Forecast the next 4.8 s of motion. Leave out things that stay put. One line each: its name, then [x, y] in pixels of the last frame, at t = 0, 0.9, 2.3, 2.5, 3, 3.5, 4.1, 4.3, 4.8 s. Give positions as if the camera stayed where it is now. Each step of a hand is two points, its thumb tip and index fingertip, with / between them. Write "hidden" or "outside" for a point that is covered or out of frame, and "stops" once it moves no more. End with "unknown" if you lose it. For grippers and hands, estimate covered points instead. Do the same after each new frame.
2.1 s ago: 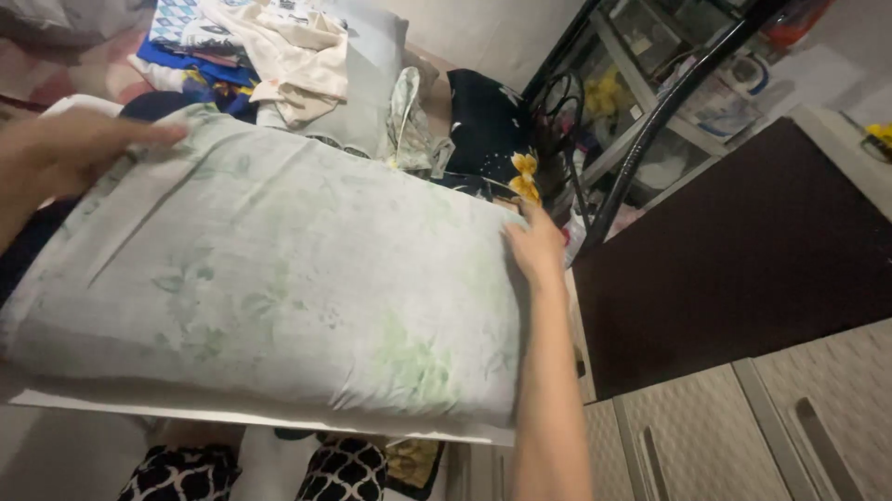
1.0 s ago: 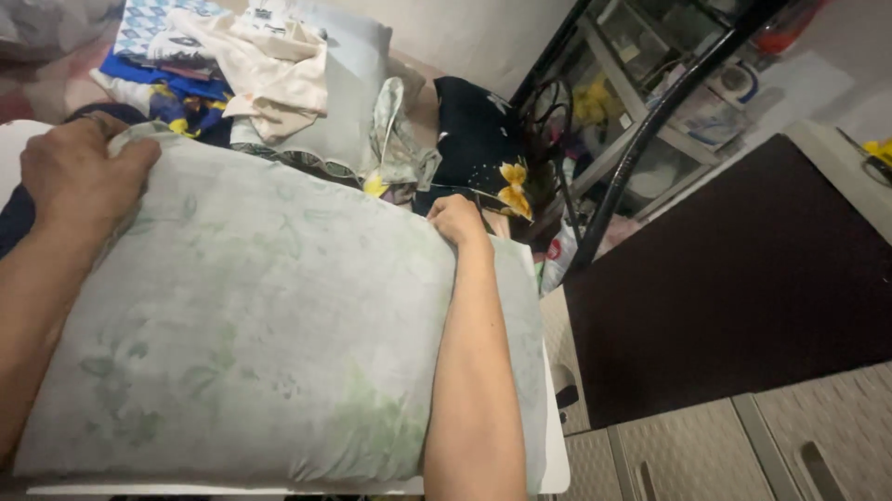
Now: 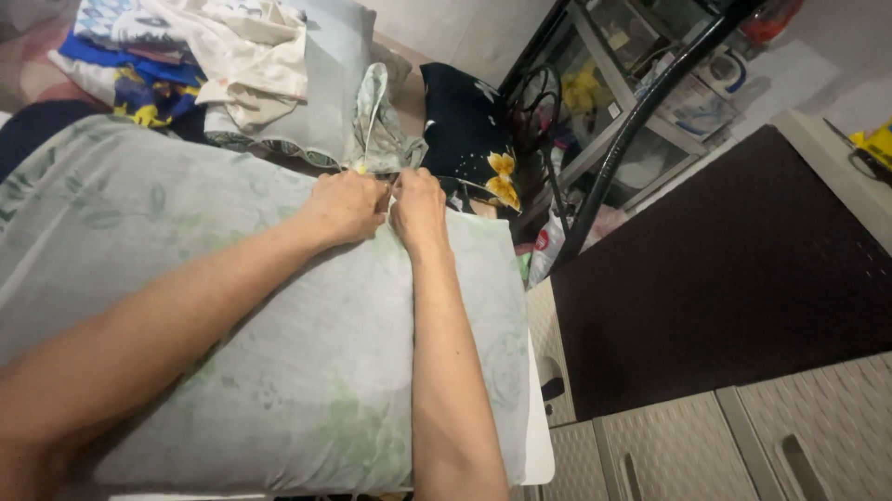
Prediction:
pillow in pale green floral pillowcase: [258, 313] [240, 330] [259, 333] [254, 335] [257, 334] [255, 337] [236, 330] [232, 322] [234, 314]
left hand: [385, 213]/[381, 207] [342, 193]/[342, 188] [356, 202]/[347, 202] [359, 204]/[345, 205] [356, 186]/[342, 192] [325, 185]/[320, 190] [297, 158]/[289, 161] [276, 151]/[270, 148] [263, 158]/[265, 153]
right hand: [398, 191]/[401, 191] [464, 203]/[467, 202] [419, 200]/[419, 204] [415, 192]/[415, 202] [405, 205]/[401, 209] [425, 200]/[422, 205] [372, 206]/[381, 199] [344, 244]/[382, 227] [502, 347]/[514, 334]

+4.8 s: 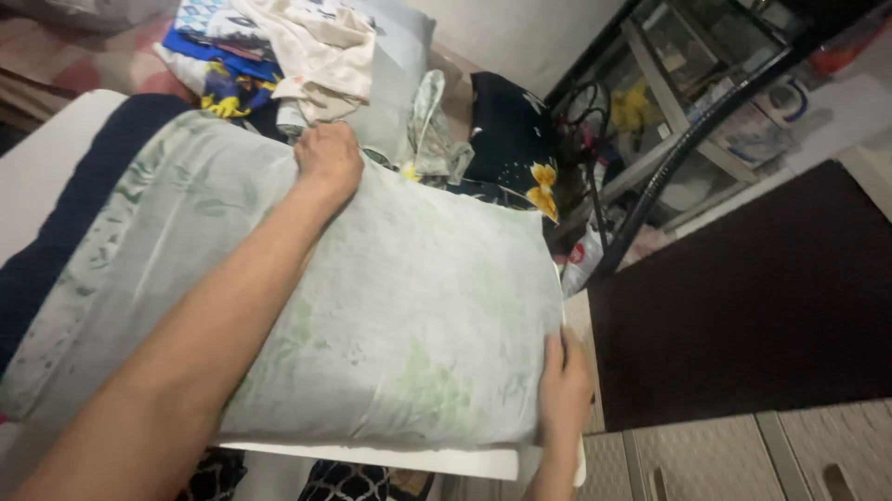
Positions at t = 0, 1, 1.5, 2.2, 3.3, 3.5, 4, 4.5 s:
pillow in pale green floral pillowcase: [307, 285] [325, 289] [305, 290] [324, 294] [337, 301] [331, 302] [362, 321] [378, 324]
left hand: [339, 149]/[340, 146] [404, 189]/[400, 182] [396, 164]/[387, 166] [227, 114]/[179, 114] [128, 106]/[87, 100] [152, 115]/[143, 123] [216, 154]/[194, 189] [173, 147]/[157, 160]
right hand: [544, 339]/[554, 330] [393, 454]/[399, 450] [382, 280]/[410, 239] [383, 216]/[398, 197] [406, 230]/[422, 214] [402, 231]/[419, 217] [423, 235]/[448, 224] [217, 222]/[252, 186]

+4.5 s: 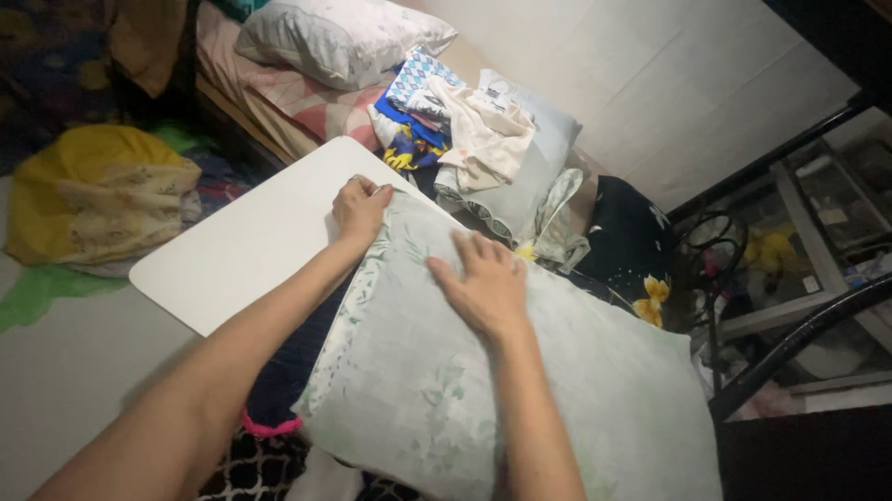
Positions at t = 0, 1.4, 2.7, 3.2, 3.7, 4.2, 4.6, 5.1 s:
pillow in pale green floral pillowcase: [509, 383] [487, 395] [516, 377] [516, 374] [512, 361] [508, 358] [524, 375] [505, 378]
left hand: [392, 188]/[377, 194] [287, 430]/[304, 414] [349, 295]/[349, 291] [282, 318]/[290, 289] [299, 325]/[305, 298] [338, 296]/[327, 280] [314, 347]/[311, 346] [290, 334]/[298, 347]
right hand: [435, 258]/[458, 236] [435, 262]/[460, 239] [365, 405]/[380, 322] [376, 356]/[398, 304] [373, 309]/[352, 303] [316, 327]/[312, 332] [304, 345]/[316, 325] [354, 320]/[387, 275]

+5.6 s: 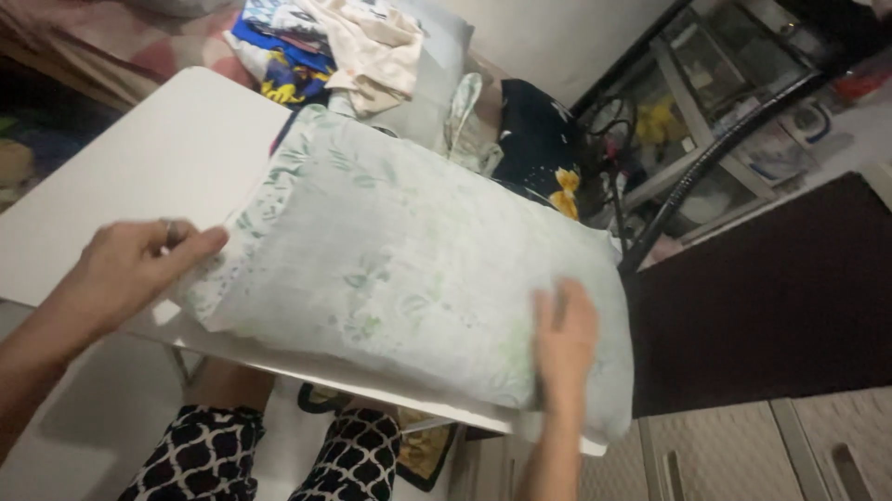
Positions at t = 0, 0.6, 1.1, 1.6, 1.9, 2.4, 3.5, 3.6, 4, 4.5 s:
pillow in pale green floral pillowcase: [418, 264] [422, 272] [424, 264] [430, 269] [416, 274] [438, 277] [446, 265] [446, 265] [435, 258] [446, 261]
left hand: [215, 239]/[216, 267] [269, 171]/[264, 188] [223, 184]/[216, 205] [215, 264]/[209, 265] [190, 295]/[187, 317] [269, 408]/[277, 400] [259, 181]/[242, 166] [259, 181]/[243, 167] [256, 187]/[256, 164] [272, 199]/[273, 197]
right hand: [535, 301]/[557, 281] [628, 403]/[630, 386] [615, 366]/[656, 381] [637, 421]/[600, 416] [618, 389]/[607, 380] [524, 329]/[567, 331] [281, 158]/[294, 150] [282, 150]/[290, 150] [250, 139]/[269, 131] [223, 164]/[215, 152]

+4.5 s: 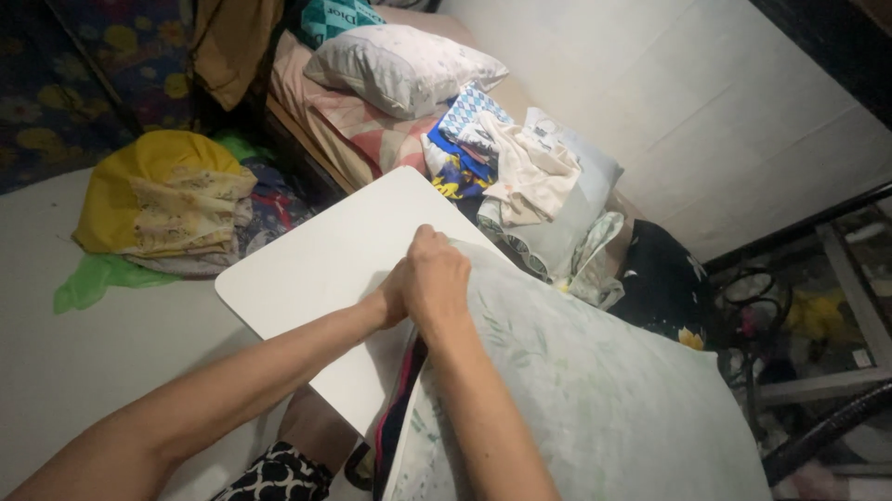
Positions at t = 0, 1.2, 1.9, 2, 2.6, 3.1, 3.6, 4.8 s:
pillow in pale green floral pillowcase: [578, 404] [559, 434] [581, 442] [586, 449] [576, 419] [586, 425] [569, 434] hidden
left hand: [434, 285]/[433, 283] [463, 251]/[460, 237] [459, 259]/[466, 239] [448, 254]/[465, 236] [456, 283]/[462, 267] [441, 261]/[443, 256] [460, 257]/[468, 255] unknown
right hand: [424, 256]/[424, 246] [629, 423]/[652, 414] [475, 274]/[484, 269] [484, 270]/[493, 263] [440, 243]/[448, 254] [425, 232]/[432, 243] [429, 265]/[449, 245] outside

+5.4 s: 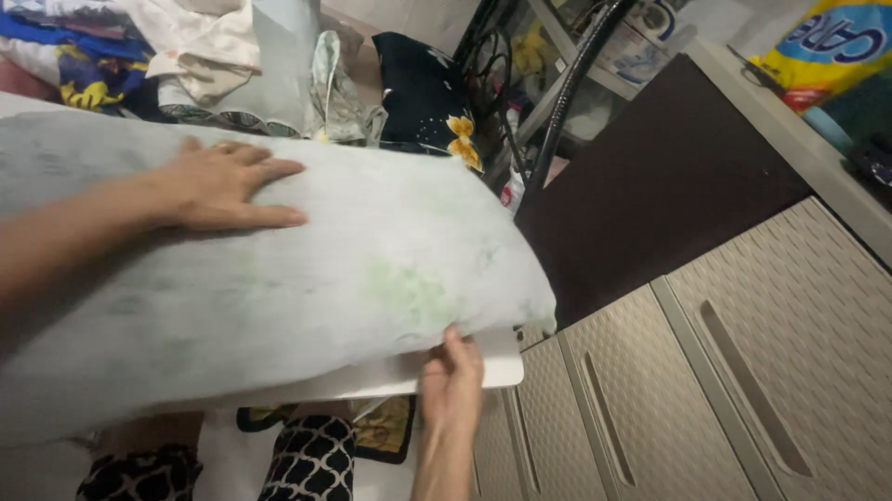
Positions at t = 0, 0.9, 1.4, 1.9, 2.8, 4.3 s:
pillow in pale green floral pillowcase: [258, 264] [262, 257] [262, 242] [270, 247] [270, 250] [226, 261]
left hand: [302, 215]/[301, 161] [465, 322]/[483, 285] [449, 328]/[472, 295] [476, 304]/[467, 270] [458, 268]/[446, 270] [412, 243]/[397, 197]
right hand: [446, 328]/[452, 315] [488, 377]/[492, 350] [473, 321]/[480, 321] [481, 382]/[489, 377] [370, 378]/[374, 390] [487, 265]/[481, 265]

